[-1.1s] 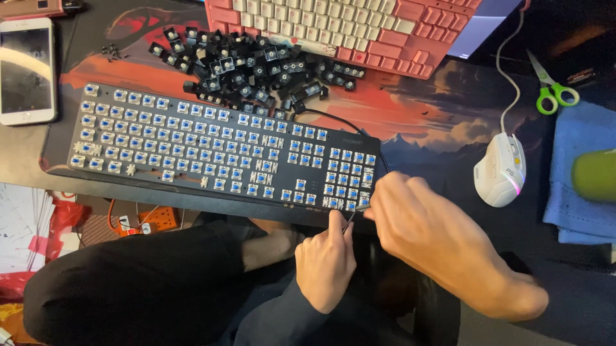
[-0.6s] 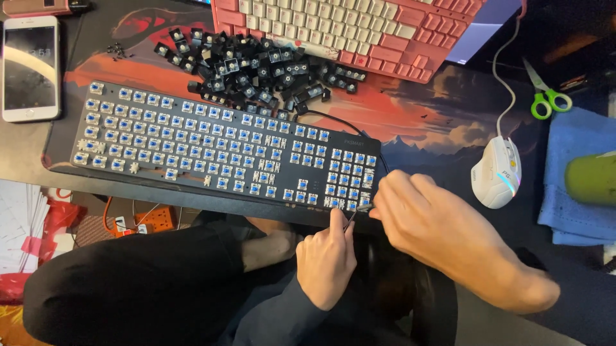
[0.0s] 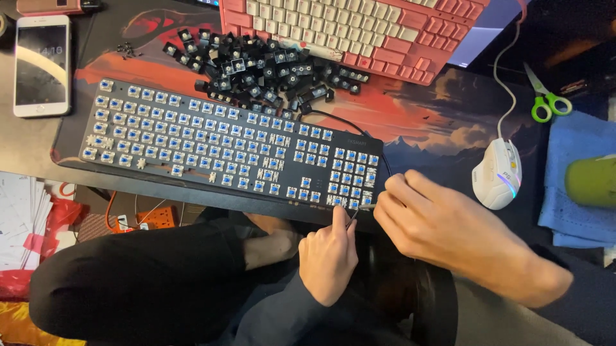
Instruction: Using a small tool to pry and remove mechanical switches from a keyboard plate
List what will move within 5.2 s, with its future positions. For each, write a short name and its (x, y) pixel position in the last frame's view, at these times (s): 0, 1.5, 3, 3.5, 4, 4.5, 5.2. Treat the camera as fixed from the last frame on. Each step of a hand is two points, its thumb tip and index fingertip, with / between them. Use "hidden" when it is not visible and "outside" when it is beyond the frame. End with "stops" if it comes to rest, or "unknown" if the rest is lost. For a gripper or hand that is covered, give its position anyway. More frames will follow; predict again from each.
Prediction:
black-handled screwdriver: (379, 207) hidden hidden (399, 212) (412, 219) (425, 222) (388, 225)
right hand: (392, 207)/(401, 208) (381, 228)/(364, 216) (380, 224)/(385, 226) (389, 214)/(385, 212) (395, 223)/(388, 215) (401, 223)/(389, 210) (400, 237)/(400, 217)

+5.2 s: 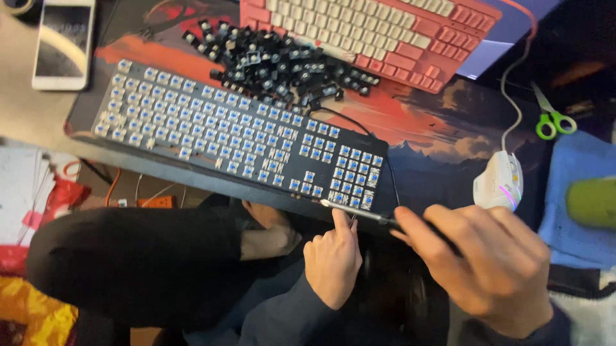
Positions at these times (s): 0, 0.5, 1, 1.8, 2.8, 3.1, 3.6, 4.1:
black keyboard with exposed blue switches: (239, 139) (239, 139) (239, 139) (239, 139) (262, 144) (305, 154) (325, 155) (323, 158)
black-handled screwdriver: (387, 221) (404, 160) (428, 170) (436, 137) (453, 140) stops
left hand: (353, 225)/(340, 219) (356, 221)/(343, 226) (356, 222)/(350, 228) (166, 127)/(165, 115) (138, 31)/(128, 25) (125, 29)/(121, 28) (187, 172)/(190, 82) (199, 175)/(199, 83)
right hand: (398, 233)/(399, 214) (399, 163)/(406, 155) (424, 172)/(445, 162) (438, 141)/(449, 136) (301, 204)/(287, 124) (347, 209)/(331, 132) (347, 209)/(344, 119) (338, 207)/(329, 126)

